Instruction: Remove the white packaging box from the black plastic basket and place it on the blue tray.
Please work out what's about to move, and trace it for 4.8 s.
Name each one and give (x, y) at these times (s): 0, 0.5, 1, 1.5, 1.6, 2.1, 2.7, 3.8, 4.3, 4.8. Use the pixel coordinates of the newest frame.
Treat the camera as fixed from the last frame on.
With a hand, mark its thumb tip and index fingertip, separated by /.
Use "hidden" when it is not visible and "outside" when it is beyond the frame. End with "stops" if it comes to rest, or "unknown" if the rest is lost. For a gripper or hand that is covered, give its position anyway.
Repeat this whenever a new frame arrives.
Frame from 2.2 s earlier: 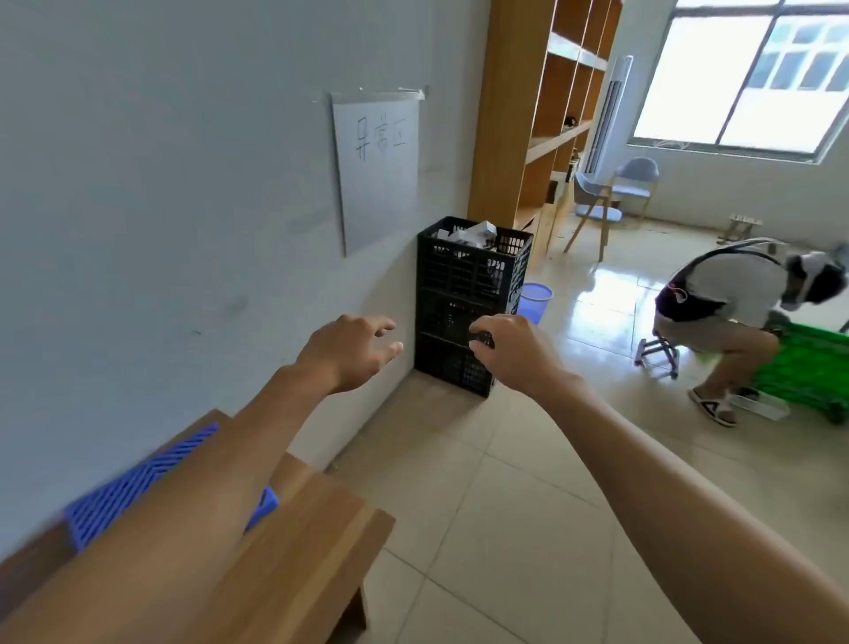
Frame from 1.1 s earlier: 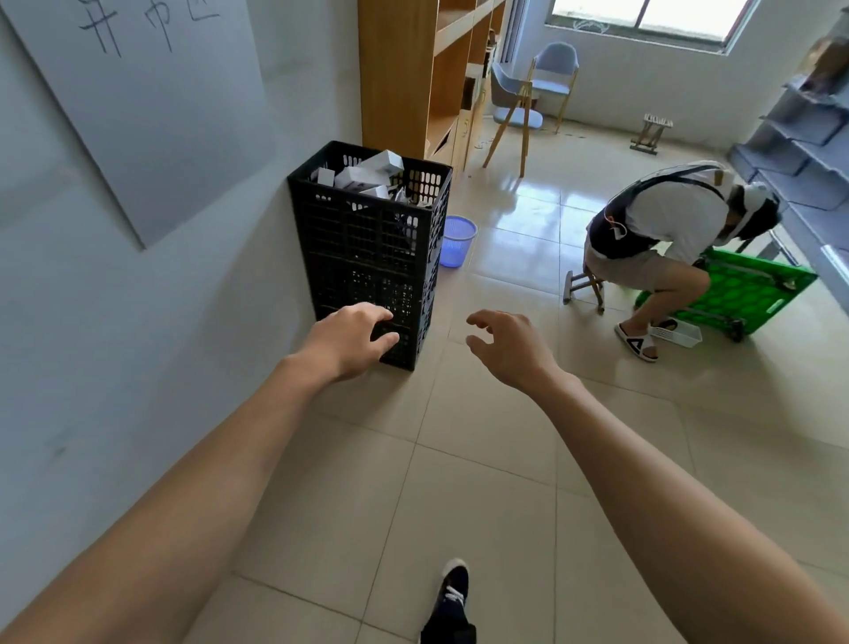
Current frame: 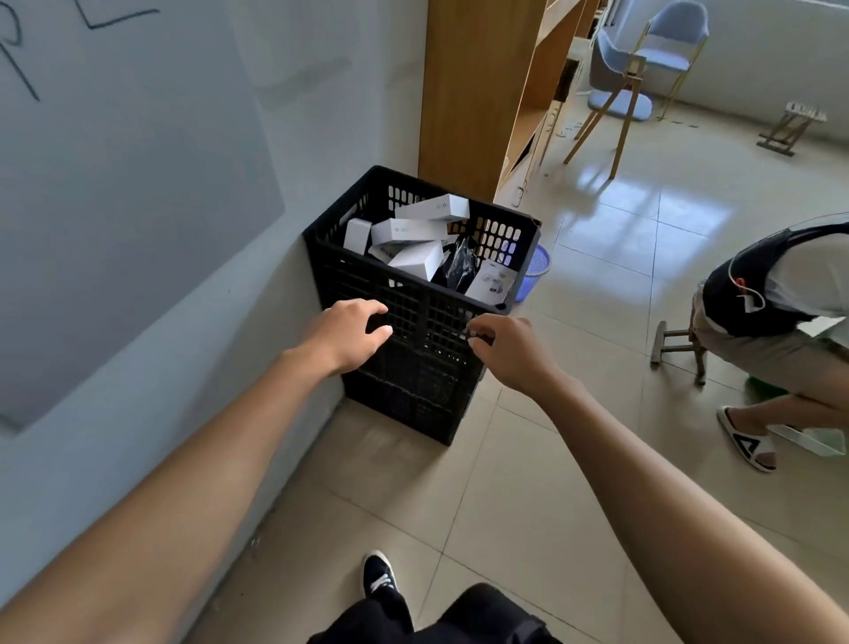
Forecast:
white box with phone picture and barcodes: (432, 208) (432, 208) (432, 208) (427, 205) (426, 207) (430, 206) (437, 189) (235, 283) (132, 416) outside
white printed box with hang tab: (409, 231) (409, 231) (409, 231) (413, 229) (412, 229) (414, 224) (398, 208) (176, 379) (70, 572) outside
left hand: (389, 325)/(385, 307) (414, 241)/(412, 229) (405, 227)/(405, 209) (393, 239)/(404, 220) (392, 237)/(404, 220) (393, 235)/(403, 214) (384, 235)/(389, 205) (195, 413)/(151, 421) (111, 602)/outside outside
right hand: (476, 338)/(467, 327) (476, 255)/(472, 238) (457, 223)/(457, 191) (458, 221)/(445, 197) (457, 220)/(445, 199) (451, 219)/(452, 196) (459, 217)/(465, 185) (278, 316)/(294, 284) (199, 427)/(207, 388) outside

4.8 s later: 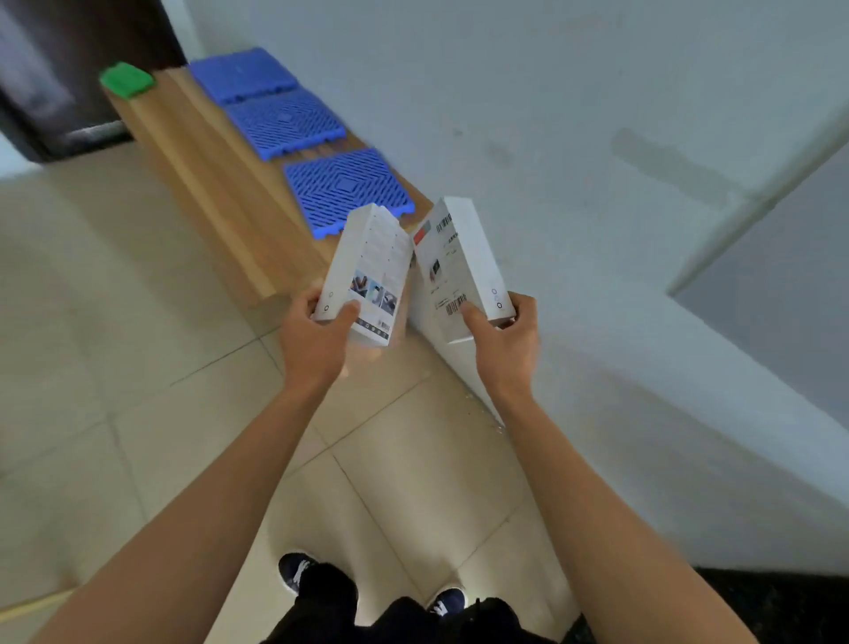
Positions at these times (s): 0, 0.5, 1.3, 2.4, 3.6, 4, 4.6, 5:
white box with phone picture and barcodes: (460, 266) (211, 200) (132, 109) (127, 63) (173, 38) (200, 45) (220, 49) (222, 54)
white printed box with hang tab: (367, 272) (108, 234) (62, 140) (62, 66) (119, 17) (161, 19) (191, 29) (193, 22)
left hand: (354, 303)/(333, 290) (107, 267)/(81, 261) (62, 165)/(32, 149) (56, 83)/(44, 69) (108, 23)/(111, 18) (148, 21)/(157, 19) (179, 31)/(189, 32) (185, 31)/(190, 22)
right hand: (466, 305)/(494, 301) (227, 234)/(255, 218) (155, 133)/(172, 104) (136, 76)/(149, 62) (171, 42)/(192, 45) (197, 52)/(219, 60) (212, 54)/(229, 69) (212, 64)/(222, 74)

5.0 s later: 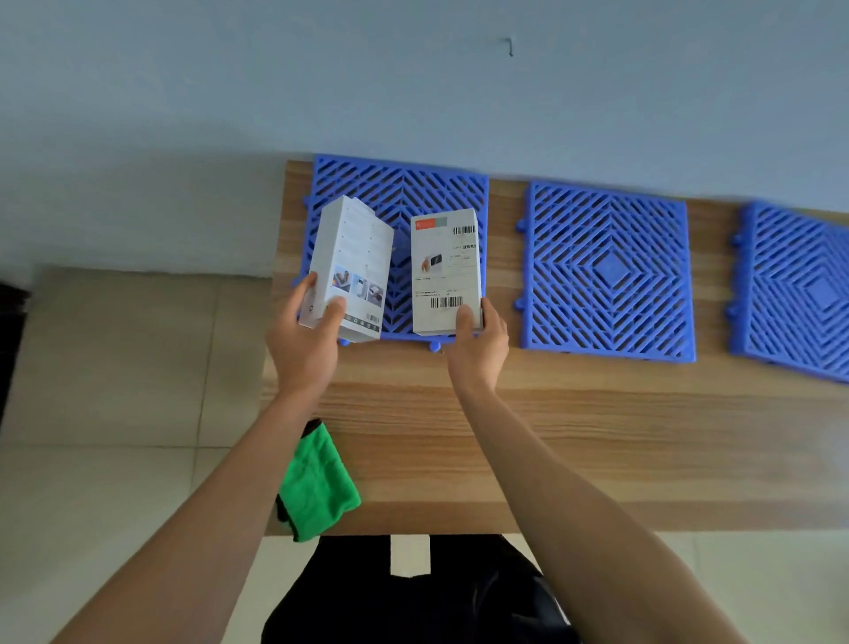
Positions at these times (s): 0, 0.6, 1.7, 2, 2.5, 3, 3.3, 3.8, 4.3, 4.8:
white printed box with hang tab: (349, 268) (353, 269) (388, 275) (390, 270) (393, 269) (398, 268) (398, 268) (395, 270) (395, 270) hidden
left hand: (339, 299)/(320, 271) (346, 302)/(320, 270) (397, 351)/(407, 293) (401, 348)/(414, 287) (395, 331)/(399, 302) (398, 330)/(405, 301) (397, 341)/(405, 302) (429, 326)/(423, 294) (686, 435)/(678, 401) outside
right hand: (468, 308)/(471, 301) (468, 321)/(490, 289) (456, 366)/(453, 305) (460, 365)/(453, 304) (459, 349)/(444, 305) (480, 339)/(454, 309) (468, 347)/(450, 311) (488, 340)/(493, 321) (753, 499)/(755, 459) outside

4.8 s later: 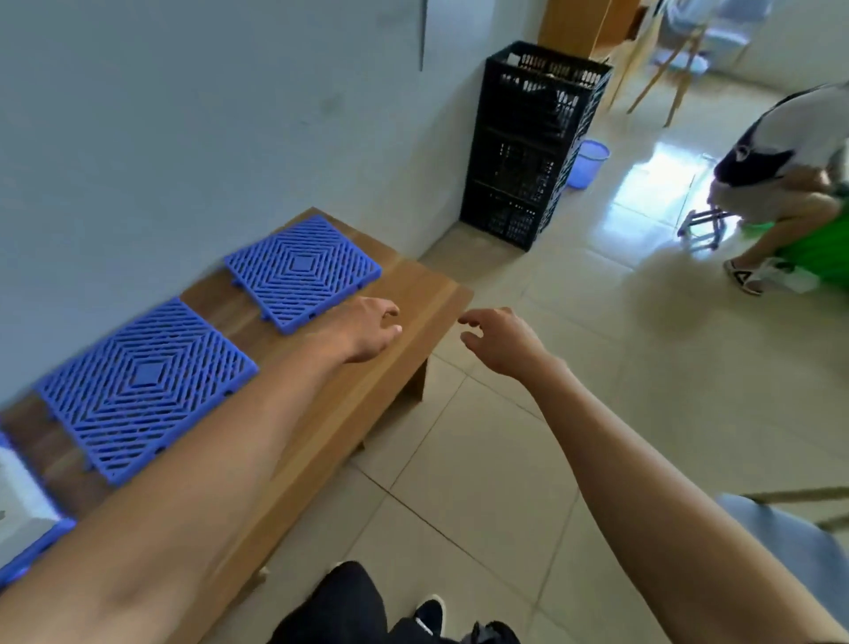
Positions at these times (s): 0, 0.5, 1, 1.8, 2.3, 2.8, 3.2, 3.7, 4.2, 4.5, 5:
plain white box with hang tab: hidden hidden hidden (511, 66) (511, 66) (511, 66) (511, 66) (513, 63) (512, 65) (513, 58) (524, 35)
plain white box: hidden hidden hidden (546, 77) (546, 77) (546, 77) (546, 77) (543, 75) (540, 76) (542, 70) (550, 40)
left hand: (402, 325)/(398, 307) (485, 251)/(479, 245) (551, 204)/(547, 202) (562, 126)/(556, 128) (550, 86)/(547, 88) (551, 57)/(548, 56) (531, 50)/(526, 46) (520, 64)/(512, 56) (517, 66)/(513, 59) (517, 59)/(513, 53) (530, 41)/(524, 33)
right hand: (465, 332)/(459, 318) (542, 268)/(546, 261) (597, 222)/(596, 221) (596, 131)/(596, 122) (577, 92)/(576, 92) (577, 57)/(576, 54) (557, 59)/(558, 60) (549, 71)/(553, 73) (543, 66)/(549, 69) (548, 61)/(549, 62) (555, 37)/(557, 31)

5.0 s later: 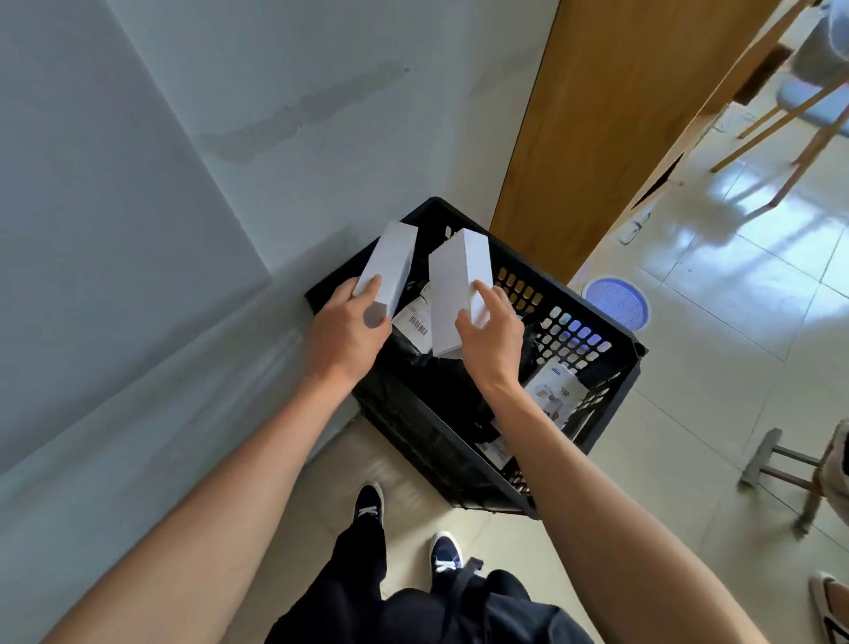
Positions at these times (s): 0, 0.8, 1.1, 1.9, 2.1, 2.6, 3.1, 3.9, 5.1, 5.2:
plain white box with hang tab: (387, 270) (167, 458) outside hidden hidden hidden hidden hidden hidden hidden
plain white box: (460, 291) (287, 405) outside hidden hidden hidden hidden hidden hidden hidden
left hand: (382, 319)/(373, 283) (222, 544)/(156, 511) outside unknown
right hand: (463, 308)/(478, 280) (305, 443)/(298, 395) outside unknown

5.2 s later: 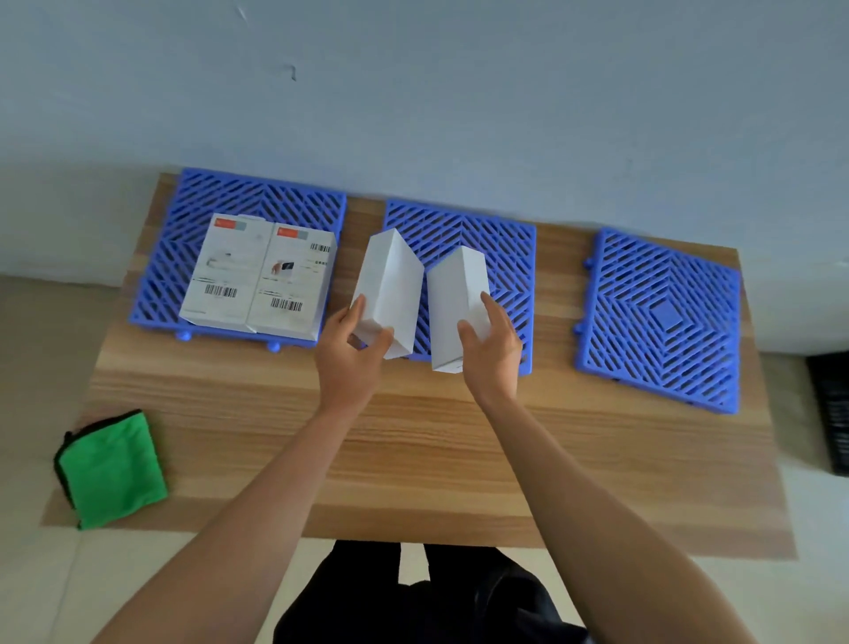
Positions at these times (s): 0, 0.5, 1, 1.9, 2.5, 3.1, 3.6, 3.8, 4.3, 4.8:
plain white box with hang tab: (389, 291) (387, 297) (401, 298) (403, 297) (405, 298) (405, 298) (405, 298) (405, 298) (407, 298) (398, 292)
plain white box: (458, 307) (454, 308) (462, 311) (463, 308) (463, 292) (485, 296) (492, 302) (478, 300) (466, 303) (457, 297)
left hand: (389, 330)/(361, 297) (379, 342)/(362, 314) (384, 341)/(380, 322) (402, 350)/(407, 317) (401, 351)/(408, 318) (408, 353)/(408, 317) (415, 355)/(415, 316) (415, 359)/(415, 320) (414, 363)/(422, 325) (411, 357)/(413, 314)
right hand: (464, 322)/(485, 296) (478, 330)/(486, 308) (480, 340)/(494, 306) (428, 359)/(464, 314) (451, 340)/(473, 308) (471, 333)/(478, 303) (503, 344)/(505, 316) (495, 343)/(497, 312) (471, 352)/(468, 318) (473, 359)/(455, 314)

